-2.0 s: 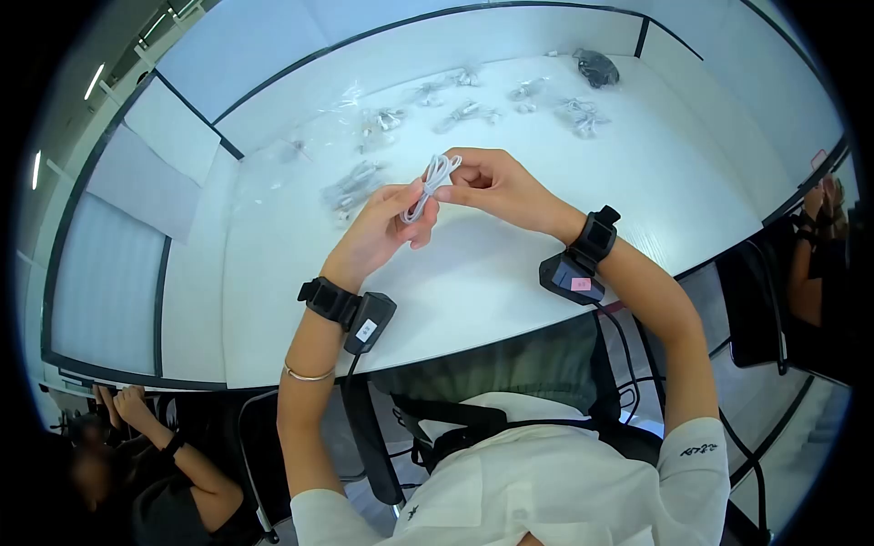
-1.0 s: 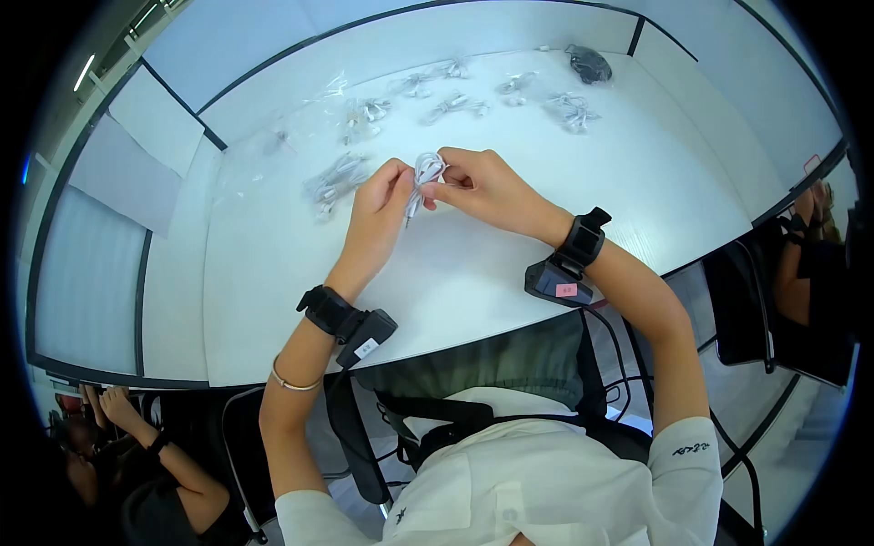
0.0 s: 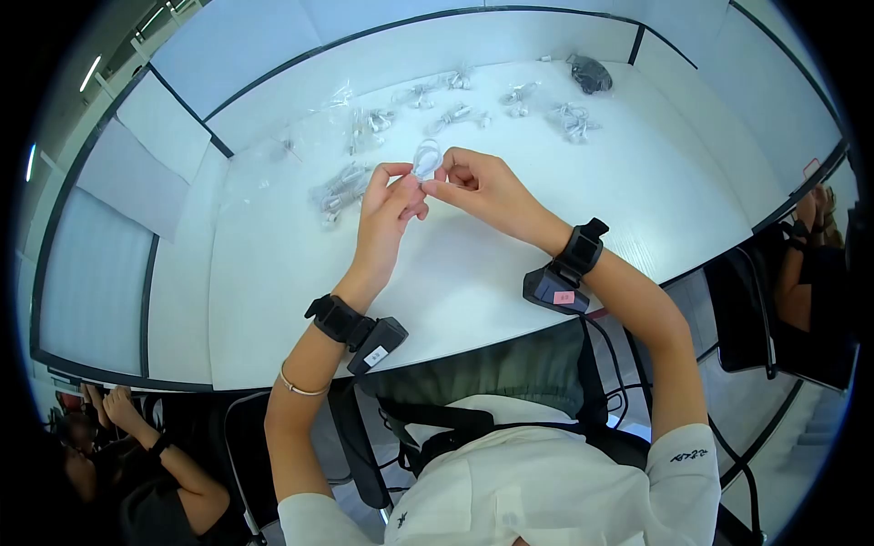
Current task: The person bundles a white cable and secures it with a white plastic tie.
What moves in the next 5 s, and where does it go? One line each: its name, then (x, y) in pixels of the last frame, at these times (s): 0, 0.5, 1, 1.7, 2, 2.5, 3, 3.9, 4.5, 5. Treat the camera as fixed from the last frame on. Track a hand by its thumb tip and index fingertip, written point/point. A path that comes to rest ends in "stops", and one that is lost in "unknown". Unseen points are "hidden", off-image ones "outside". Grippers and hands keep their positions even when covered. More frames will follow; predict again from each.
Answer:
left hand: (411, 175)/(415, 169) (398, 167)/(406, 168) (398, 163)/(405, 174) (408, 170)/(418, 168) (406, 169)/(428, 167) (406, 169)/(426, 163) (416, 175)/(424, 167) (426, 180)/(436, 161) (424, 202)/(436, 165) (422, 202)/(440, 169)
right hand: (431, 186)/(449, 191) (434, 185)/(436, 189) (434, 185)/(435, 184) (435, 183)/(436, 175) (433, 184)/(432, 180) (429, 188)/(431, 189) (436, 183)/(444, 187) stops

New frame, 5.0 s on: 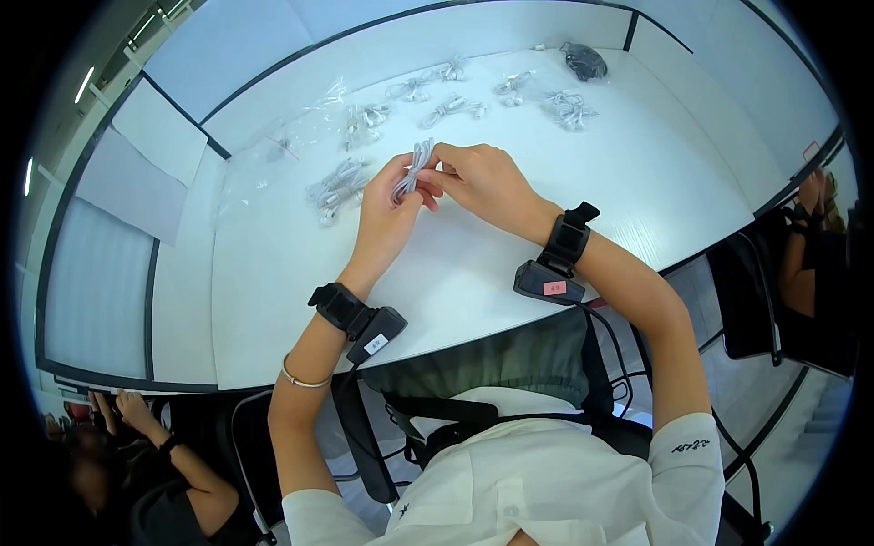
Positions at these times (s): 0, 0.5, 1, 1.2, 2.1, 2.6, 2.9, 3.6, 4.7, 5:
white coiled cable: (414, 171) (415, 167) (412, 167) (420, 163) (411, 162) (408, 159) (402, 157) (405, 160) (425, 161) (414, 167)
left hand: (416, 195)/(433, 160) (412, 191)/(433, 160) (408, 190)/(430, 158) (413, 189)/(434, 156) (402, 167)/(405, 156) (395, 165)/(398, 161) (391, 163)/(393, 158) (394, 162)/(396, 161) (408, 170)/(417, 163) (399, 169)/(412, 159)
right hand: (429, 174)/(443, 177) (427, 174)/(440, 176) (423, 175)/(434, 176) (429, 173)/(441, 174) (429, 169)/(430, 179) (425, 170)/(424, 180) (421, 177)/(421, 184) (419, 184)/(419, 182) (432, 169)/(431, 171) (429, 171)/(428, 175)

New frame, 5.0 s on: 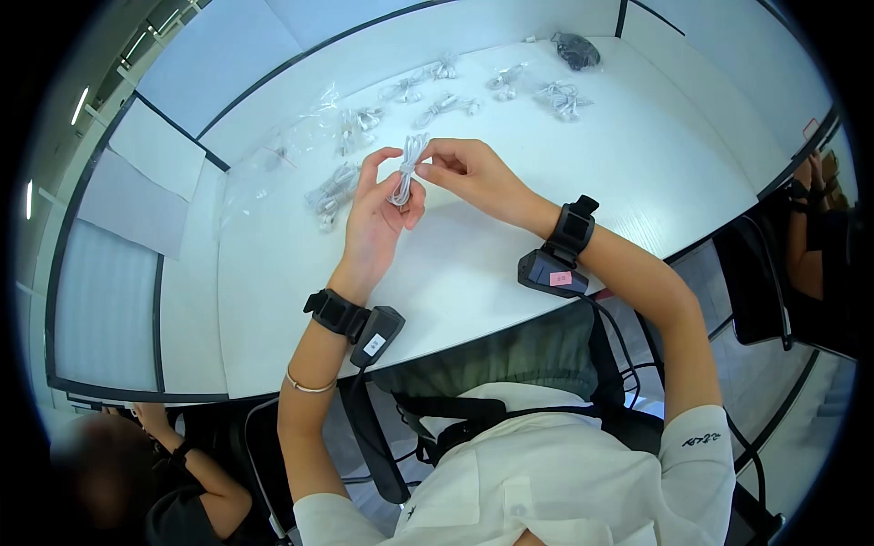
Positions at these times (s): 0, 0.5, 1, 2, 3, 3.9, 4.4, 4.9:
left hand: (392, 171)/(406, 160) (401, 175)/(401, 175) (406, 172)/(406, 169) (402, 174)/(406, 162) (403, 176)/(406, 161) (398, 170)/(412, 162) (398, 175)/(410, 171) (400, 166)/(416, 185)

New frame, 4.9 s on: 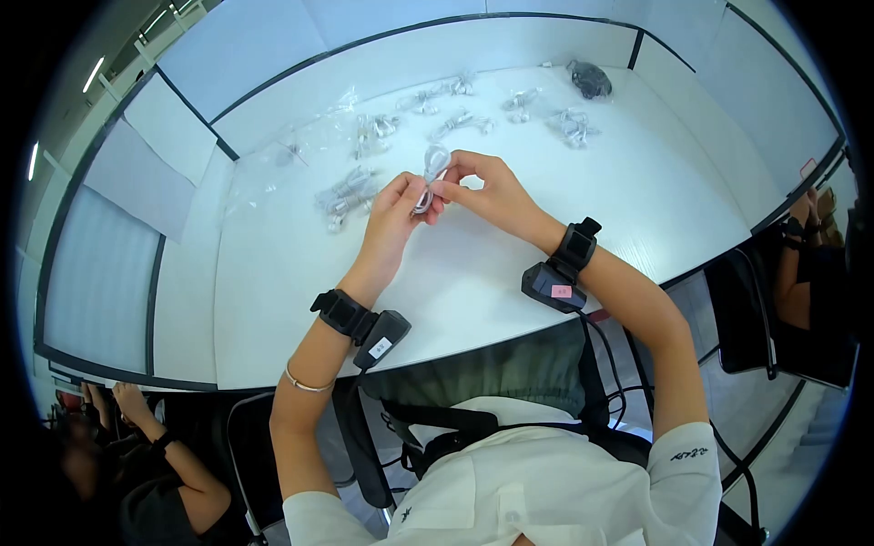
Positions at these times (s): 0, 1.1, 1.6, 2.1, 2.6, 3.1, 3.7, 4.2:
white coiled cable: (432, 177) (433, 181) (426, 178) (414, 176) (409, 175) (394, 171) (399, 168) (399, 166)
left hand: (418, 176)/(431, 196) (420, 181)/(439, 191) (426, 183)/(429, 192) (427, 182)/(423, 186) (429, 189)/(414, 183) (413, 175)/(402, 175) (409, 179)/(397, 175) (412, 170)/(392, 180)
right hand: (438, 191)/(440, 188) (442, 191)/(440, 185) (438, 193)/(435, 167) (445, 188)/(433, 168) (447, 188)/(435, 176) (439, 190)/(430, 183) (438, 193)/(437, 191) (437, 193)/(438, 193)

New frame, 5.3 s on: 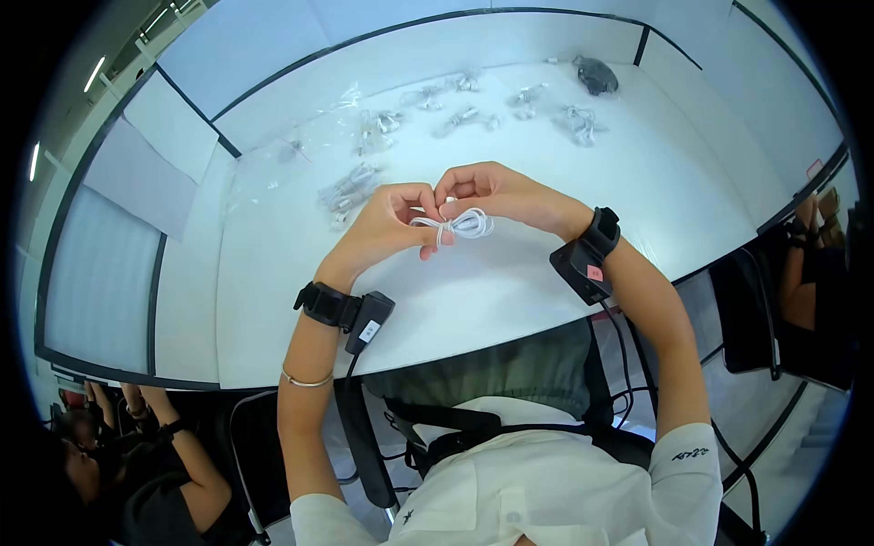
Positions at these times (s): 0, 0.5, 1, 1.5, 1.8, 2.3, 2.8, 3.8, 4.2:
white coiled cable: (455, 224) (442, 202) (443, 194) (449, 194) (447, 189) (419, 174) (448, 190) (423, 172) (438, 182)
left hand: (449, 239)/(430, 228) (438, 220)/(437, 213) (443, 211)/(444, 207) (442, 201)/(447, 198) (444, 201)/(445, 198) (424, 176)/(416, 188) (445, 205)/(440, 200) (424, 181)/(415, 188) (438, 191)/(430, 189)
right hand: (446, 209)/(441, 212) (442, 214)/(432, 202) (451, 201)/(439, 183) (443, 205)/(431, 183) (448, 196)/(437, 178) (447, 192)/(441, 173) (450, 194)/(442, 174) (442, 200)/(444, 189) (453, 167)/(448, 153)

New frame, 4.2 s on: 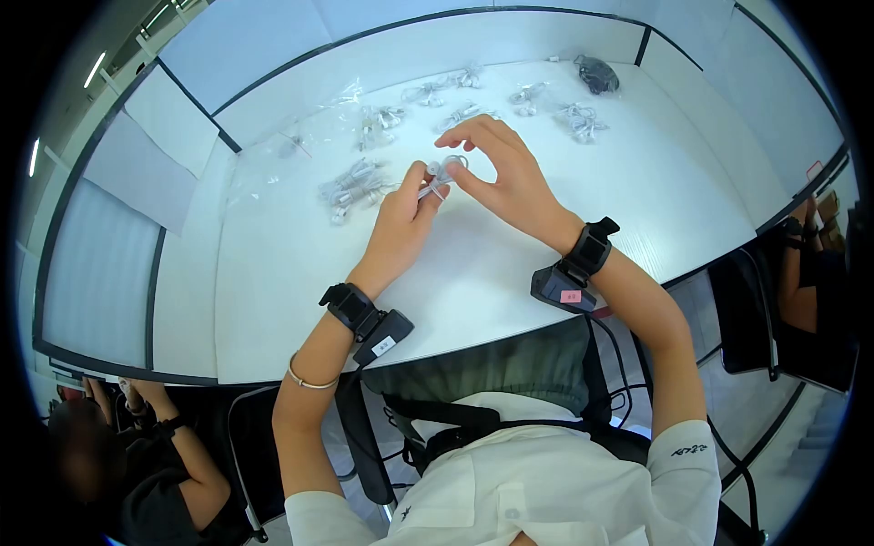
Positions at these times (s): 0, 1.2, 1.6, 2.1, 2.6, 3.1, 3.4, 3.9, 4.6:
white coiled cable: (440, 177) (449, 181) (437, 167) (447, 173) (466, 202) (456, 187) (433, 176) (423, 164) (422, 163)
left hand: (440, 187)/(431, 185) (447, 192)/(459, 179) (428, 179)/(437, 195) (438, 184)/(444, 204) (461, 216)/(465, 232) (452, 205)/(459, 214) (431, 184)/(428, 189) (416, 182)/(412, 184) (426, 175)/(414, 190)
right hand: (455, 163)/(451, 149) (455, 184)/(440, 178) (452, 176)/(434, 148) (456, 172)/(444, 156) (459, 170)/(453, 176) (454, 195)/(439, 180) (452, 188)/(440, 165) (436, 198)/(437, 189) (443, 187)/(448, 201)

